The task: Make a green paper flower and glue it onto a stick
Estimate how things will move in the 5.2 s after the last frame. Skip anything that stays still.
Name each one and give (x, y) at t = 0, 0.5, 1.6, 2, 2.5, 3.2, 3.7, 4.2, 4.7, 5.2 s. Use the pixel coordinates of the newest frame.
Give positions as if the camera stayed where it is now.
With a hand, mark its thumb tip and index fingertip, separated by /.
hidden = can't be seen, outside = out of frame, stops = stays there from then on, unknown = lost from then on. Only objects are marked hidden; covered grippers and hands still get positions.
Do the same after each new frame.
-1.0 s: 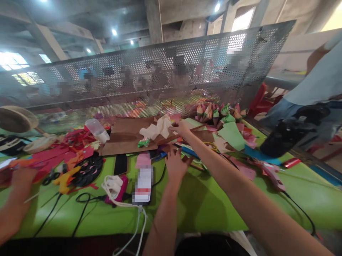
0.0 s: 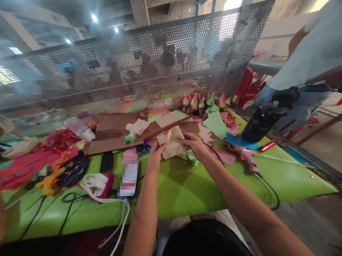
beige tissue paper: (174, 142) (175, 147) hidden hidden (175, 145) (175, 144) (181, 142) (184, 138) stops
beige tissue scrap: hidden hidden hidden hidden hidden hidden (171, 148) (142, 125) (145, 126) (145, 126)
left hand: (167, 145)/(165, 140) (167, 145)/(166, 144) (173, 147)/(176, 149) (172, 144)/(174, 146) (170, 142)/(169, 146) (169, 142)/(170, 143) (165, 142)/(167, 145) (149, 125)/(139, 122) (181, 134)/(182, 130) (174, 159)/(169, 150)
right hand: (179, 143)/(179, 139) (179, 141)/(177, 136) (176, 145)/(176, 147) (173, 144)/(175, 144) (174, 141)/(177, 144) (174, 141)/(174, 141) (180, 137)/(182, 139) (182, 136)/(184, 135) (187, 130)/(189, 138) (196, 125)/(192, 138)

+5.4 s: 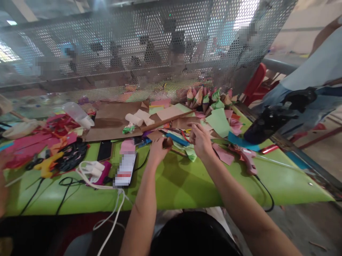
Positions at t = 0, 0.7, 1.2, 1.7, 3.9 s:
beige tissue paper: (186, 133) (187, 131) (177, 139) (174, 136) hidden
brown paper cone: (167, 143) (171, 141) (166, 140) (160, 137) (171, 143)
left hand: (170, 148)/(168, 141) (175, 146)/(175, 139) (177, 141)/(173, 140) (170, 138)/(166, 139) (178, 148)/(175, 142)
right hand: (192, 122)/(188, 126) (185, 132)/(185, 126) (177, 136)/(177, 132) (175, 138)/(176, 132) (179, 143)/(170, 144)

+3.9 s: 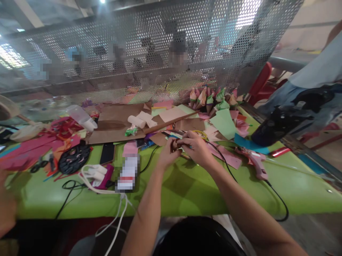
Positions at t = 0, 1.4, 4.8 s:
left hand: (182, 150)/(178, 144) (172, 140)/(175, 140) (174, 139)/(178, 147)
right hand: (183, 145)/(174, 146) (175, 148)/(172, 146) (174, 147)/(174, 147)

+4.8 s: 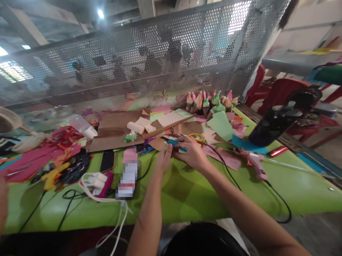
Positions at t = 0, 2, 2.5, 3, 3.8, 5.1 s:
right hand: (173, 151)/(172, 151) (173, 152)/(171, 151) (174, 151)/(172, 153) (172, 153)/(169, 153) (171, 155)/(166, 155) (172, 153)/(168, 150)

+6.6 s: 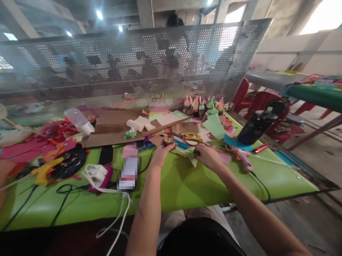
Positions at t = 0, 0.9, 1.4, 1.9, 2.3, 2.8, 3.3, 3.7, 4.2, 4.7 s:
brown paper cone: (168, 141) (167, 143) (167, 144) (171, 144) (166, 144) (168, 144) (173, 145) (177, 144) (178, 145) (180, 145)
green folded paper flower: (192, 156) (183, 141) (183, 143) (183, 141) (177, 138) (178, 136) (181, 138) (186, 137) stops
right hand: (196, 155)/(194, 153) (182, 141)/(183, 142) (182, 141)/(184, 142) (182, 141)/(180, 140) (182, 142)/(182, 139) (179, 143)/(179, 139) (181, 143)/(182, 141) (184, 139)/(186, 138) (181, 141)/(186, 140) (182, 140)/(188, 141)

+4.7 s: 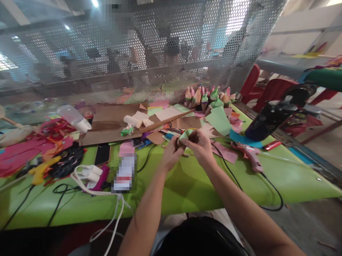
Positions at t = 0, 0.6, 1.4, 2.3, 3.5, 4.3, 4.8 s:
green folded paper flower: (185, 137) (183, 138) (184, 140) (181, 141) (177, 134) (177, 135) (174, 136)
left hand: (187, 146)/(184, 142) (182, 147)/(182, 146) (186, 148)/(183, 141) (186, 145)/(182, 144) (180, 142)/(180, 141) (180, 143)/(179, 144) (179, 142)/(181, 135)
right hand: (180, 138)/(188, 139) (178, 142)/(183, 140) (181, 141)/(185, 143) (185, 139)/(180, 137) (181, 143)/(176, 143) stops

